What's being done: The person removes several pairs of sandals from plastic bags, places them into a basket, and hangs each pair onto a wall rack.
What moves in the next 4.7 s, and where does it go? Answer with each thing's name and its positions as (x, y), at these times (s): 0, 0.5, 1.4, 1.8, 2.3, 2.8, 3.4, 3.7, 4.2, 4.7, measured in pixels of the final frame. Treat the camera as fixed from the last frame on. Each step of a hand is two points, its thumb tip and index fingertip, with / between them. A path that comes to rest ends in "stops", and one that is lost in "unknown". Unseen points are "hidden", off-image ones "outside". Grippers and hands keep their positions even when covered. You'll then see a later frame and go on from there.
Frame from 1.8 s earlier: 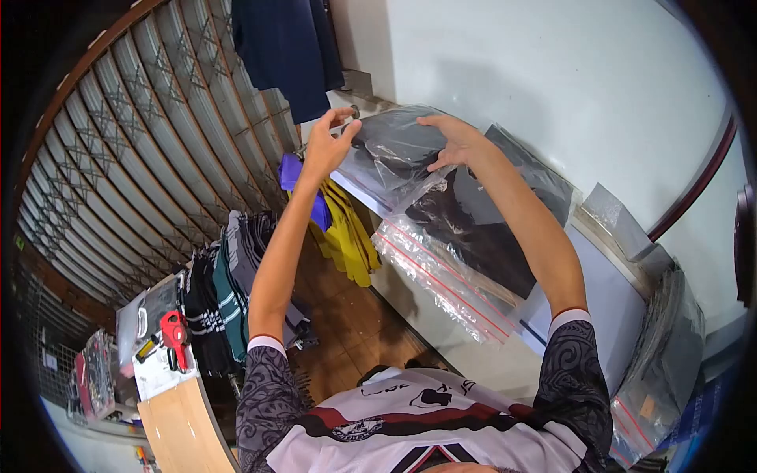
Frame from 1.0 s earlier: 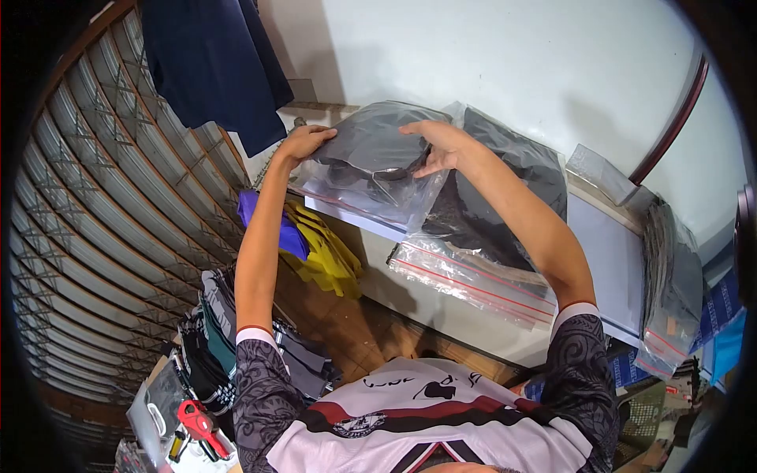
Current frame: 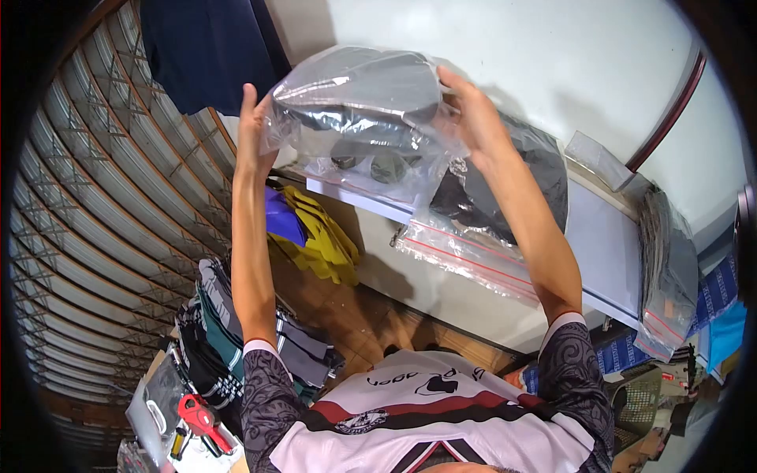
pair of black slide sandals: (358, 92) (362, 96) outside outside outside outside outside outside stops
clear plastic zip bag: (358, 112) (387, 116) outside outside outside outside outside outside outside outside
left hand: (249, 84)/(296, 83) (258, 184)/(253, 164) outside outside outside outside outside outside outside outside
right hand: (440, 70)/(434, 82) (526, 99)/(498, 97) (446, 457)/(420, 443) outside outside outside outside outside outside outside

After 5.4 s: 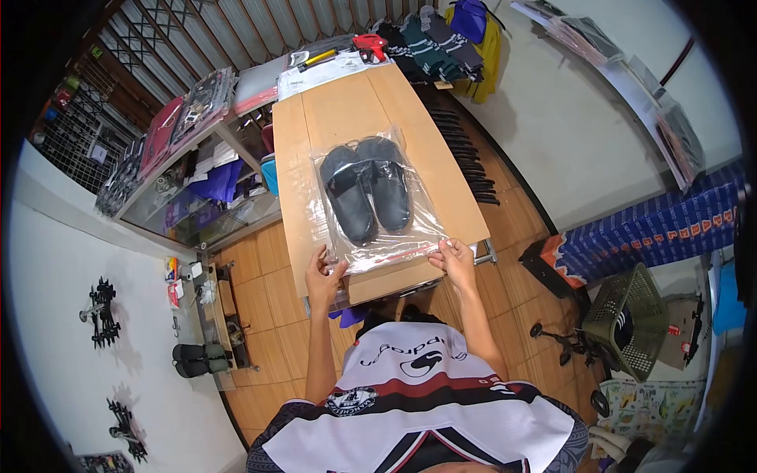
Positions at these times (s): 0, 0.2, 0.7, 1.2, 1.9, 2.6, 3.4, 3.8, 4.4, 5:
left hand: (344, 262)/(325, 246) (346, 261)/(324, 244) (422, 258)/(421, 237) (429, 250)/(430, 233) (425, 241)/(421, 231) (433, 249)/(432, 236) (433, 237)/(431, 236) (424, 245)/(423, 236) (402, 239)/(398, 228) (372, 244)/(369, 236)
right hand: (442, 239)/(439, 243) (442, 240)/(438, 243) (437, 244)/(432, 242) (437, 242)/(432, 244) (434, 245)/(429, 245) (439, 244)/(435, 247) (441, 242)/(436, 247) (436, 243)/(432, 248) (426, 248)/(425, 254) (407, 256)/(406, 263)

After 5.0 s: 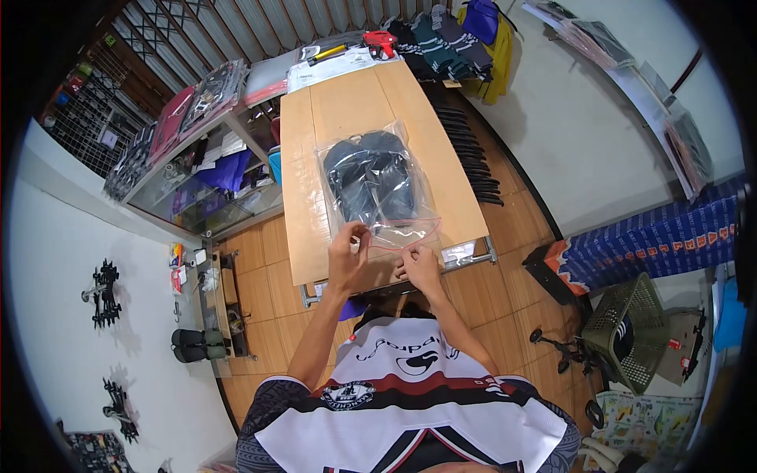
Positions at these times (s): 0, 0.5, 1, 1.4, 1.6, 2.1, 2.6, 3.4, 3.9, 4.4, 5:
pair of black slide sandals: (370, 181) (370, 181) (370, 181) (370, 181) (370, 181) (367, 177) (378, 203) (377, 222) (375, 220) (374, 219) (381, 217)
clear plastic zip bag: (375, 192) (375, 193) (372, 188) (374, 190) (371, 191) (364, 190) (383, 210) (343, 156) (229, 129) (129, 254) (129, 273)
left hand: (367, 234)/(364, 226) (367, 258)/(364, 248) (331, 198)/(323, 193) (364, 243)/(361, 241) (363, 241)/(360, 239) (341, 221)/(336, 215) (346, 135)/(337, 137) (297, 71)/(292, 78) (169, 84)/(172, 86) (105, 223)/(106, 221) (113, 236)/(113, 236)
right hand: (403, 250)/(402, 256) (391, 254)/(391, 260) (395, 258)/(393, 263) (388, 250)/(393, 255) (370, 223)/(373, 207) (359, 189)/(361, 167) (372, 224)/(375, 203) (377, 255)/(380, 238) (361, 231)/(369, 215) (357, 240)/(376, 221) (363, 233)/(385, 209)

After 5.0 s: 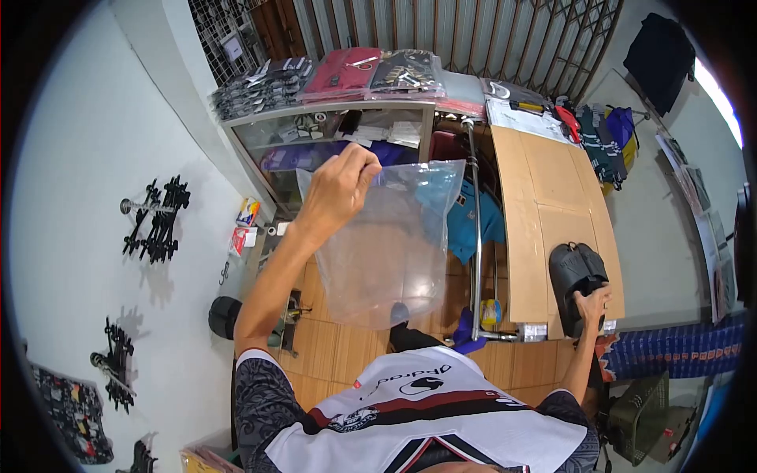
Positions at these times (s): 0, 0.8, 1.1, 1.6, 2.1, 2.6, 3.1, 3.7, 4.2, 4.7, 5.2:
clear plastic zip bag: (381, 242) (414, 145) (430, 122) (462, 84) (486, 77) (469, 75) (457, 89) (459, 79) (457, 82) stops
left hand: (377, 165)/(369, 164) (387, 102)/(379, 94) (388, 81)/(390, 84) (433, 45)/(437, 49) (461, 36)/(463, 42) (450, 46)/(449, 51) (441, 55)/(440, 58) (457, 90)/(451, 92) (454, 106)/(454, 101) (465, 77)/(473, 73) (407, 132)/(413, 128)
right hand: (581, 294)/(606, 284) (461, 102)/(460, 104) (481, 93)/(480, 95) (518, 74)/(518, 76) (527, 50)/(528, 52) (492, 43)/(503, 39) (454, 94)/(462, 86) (470, 91)/(476, 86) (468, 99)/(474, 94) (463, 111)/(464, 110) (429, 163)/(432, 163)

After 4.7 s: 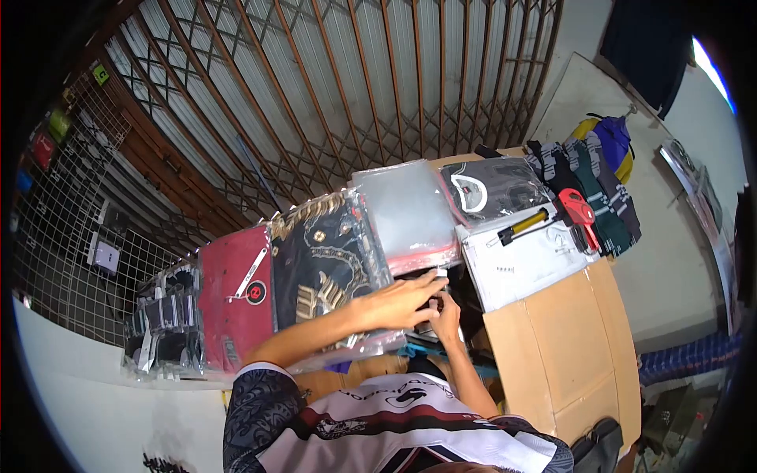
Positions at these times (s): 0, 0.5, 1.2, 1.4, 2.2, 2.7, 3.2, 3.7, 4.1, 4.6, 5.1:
pair of black slide sandals: (598, 445) (598, 445) (598, 445) (598, 445) (593, 452) (584, 448) (630, 459) (648, 472) (664, 458) (673, 446) (678, 436)
left hand: (436, 316)/(444, 278) (375, 448)/(378, 423) outside outside outside outside outside unknown
right hand: (434, 301)/(435, 295) (410, 400)/(412, 394) outside outside outside outside/(607, 471) outside unknown

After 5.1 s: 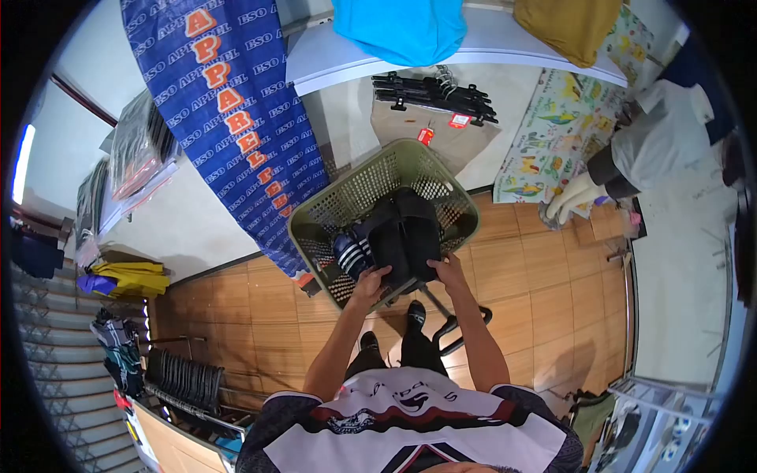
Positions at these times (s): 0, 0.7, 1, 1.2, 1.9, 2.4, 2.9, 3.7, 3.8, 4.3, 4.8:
pair of black slide sandals: (403, 240) (407, 220) (407, 221) (407, 217) (404, 219) (404, 219) (404, 219) hidden hidden hidden hidden
left hand: (388, 265)/(390, 262) (410, 244)/(398, 248) (410, 246)/(401, 250) (410, 247)/(407, 248) (327, 328)/(327, 324) (252, 399)/(252, 396) (213, 369)/(217, 366) (107, 304)/(107, 302) (92, 296)/(92, 293) (63, 265)/(62, 263) (74, 244)/(71, 244)
right hand: (428, 261)/(437, 253) (432, 227)/(438, 220) (429, 230)/(438, 227) (426, 227)/(432, 226) (363, 306)/(360, 302) (268, 355)/(266, 349) (234, 338)/(233, 332) (126, 284)/(127, 280) (104, 279)/(105, 276) (55, 246)/(58, 237) (66, 239)/(74, 231)

